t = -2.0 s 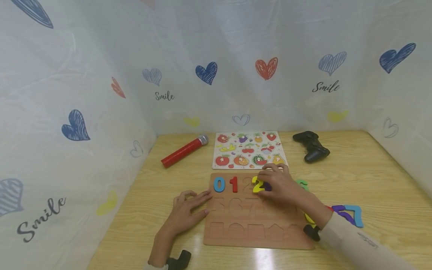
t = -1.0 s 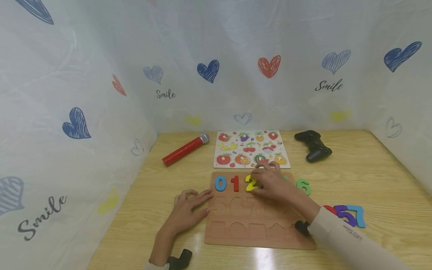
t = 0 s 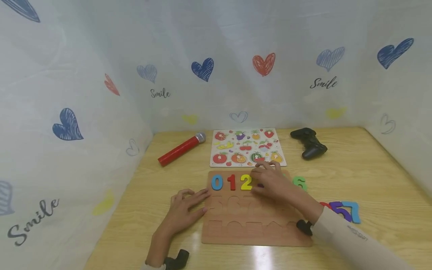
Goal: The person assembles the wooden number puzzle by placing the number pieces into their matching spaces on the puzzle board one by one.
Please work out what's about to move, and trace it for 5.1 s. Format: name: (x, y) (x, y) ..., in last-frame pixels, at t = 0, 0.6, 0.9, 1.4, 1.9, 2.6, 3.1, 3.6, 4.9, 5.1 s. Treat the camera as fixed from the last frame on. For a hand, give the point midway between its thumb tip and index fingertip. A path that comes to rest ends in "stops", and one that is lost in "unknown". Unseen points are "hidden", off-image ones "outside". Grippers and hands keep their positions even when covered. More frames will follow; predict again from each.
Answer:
purple number 5 piece: (341, 211) (341, 211) (341, 211) (341, 211) (341, 211) (341, 211) (341, 211) (343, 213) (325, 207) (321, 208)
right hand: (249, 185) (271, 194) (280, 195) (295, 200) (310, 206) (321, 213) (331, 216) (337, 217) (319, 211) (316, 211)

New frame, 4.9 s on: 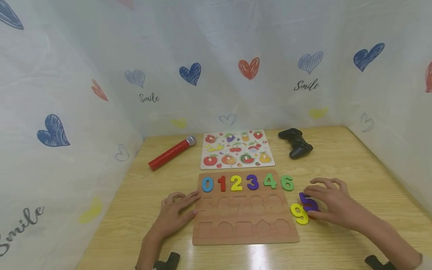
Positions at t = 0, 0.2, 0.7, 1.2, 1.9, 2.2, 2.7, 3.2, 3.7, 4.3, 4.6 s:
purple number 5 piece: (308, 202) (305, 203) (298, 203) (290, 202) (278, 204) (275, 205) (270, 204) (264, 205) (258, 205) (250, 205) (246, 205)
right hand: (305, 207) (302, 207) (294, 206) (286, 205) (274, 207) (271, 208) (266, 208) (259, 208) (253, 208) (246, 208) (241, 209)

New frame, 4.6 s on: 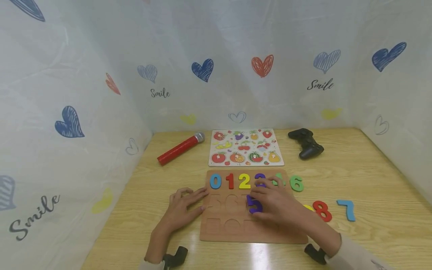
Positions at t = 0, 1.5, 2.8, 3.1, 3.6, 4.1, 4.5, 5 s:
purple number 5 piece: (254, 204) (233, 202) (217, 203) stops
right hand: (249, 207) (227, 205) (209, 206) (208, 206) (213, 205) (232, 202) (246, 200) (259, 197)

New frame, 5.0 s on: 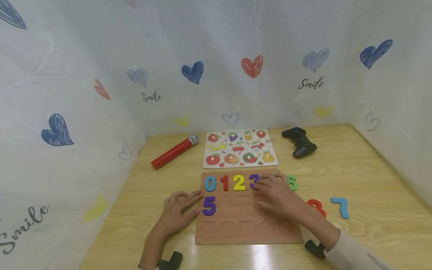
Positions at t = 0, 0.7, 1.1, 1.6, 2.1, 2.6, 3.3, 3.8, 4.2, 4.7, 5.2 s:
green number 6 piece: (292, 182) hidden hidden (291, 183) (291, 182) (291, 182) (293, 183) (290, 187) (285, 189) (281, 192) (275, 194)
right hand: (253, 198) (269, 194) (276, 193) (286, 188) (288, 187) (290, 186) (292, 187) (288, 191) (284, 193) (280, 196) (274, 199)

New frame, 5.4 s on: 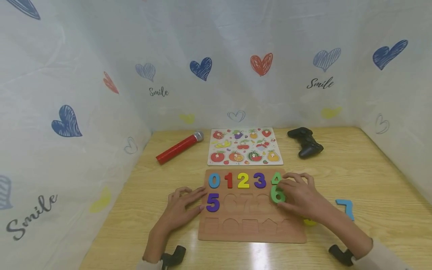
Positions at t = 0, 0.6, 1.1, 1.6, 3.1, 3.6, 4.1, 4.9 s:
green number 6 piece: (278, 194) (272, 196) (266, 197) (259, 198) (242, 201) (234, 201) (231, 201) (230, 201)
right hand: (276, 199) (270, 199) (264, 200) (258, 202) (238, 204) (231, 205) (228, 206) (227, 207)

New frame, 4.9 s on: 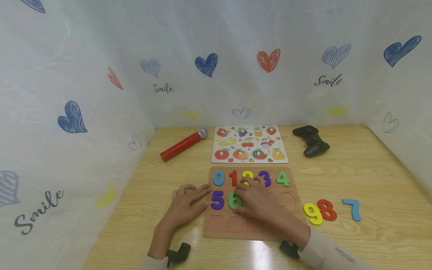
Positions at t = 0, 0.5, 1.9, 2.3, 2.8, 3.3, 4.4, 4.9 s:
right hand: (232, 205) (244, 205) (292, 209) (301, 209) (314, 211) (325, 210) (343, 211) (348, 211)

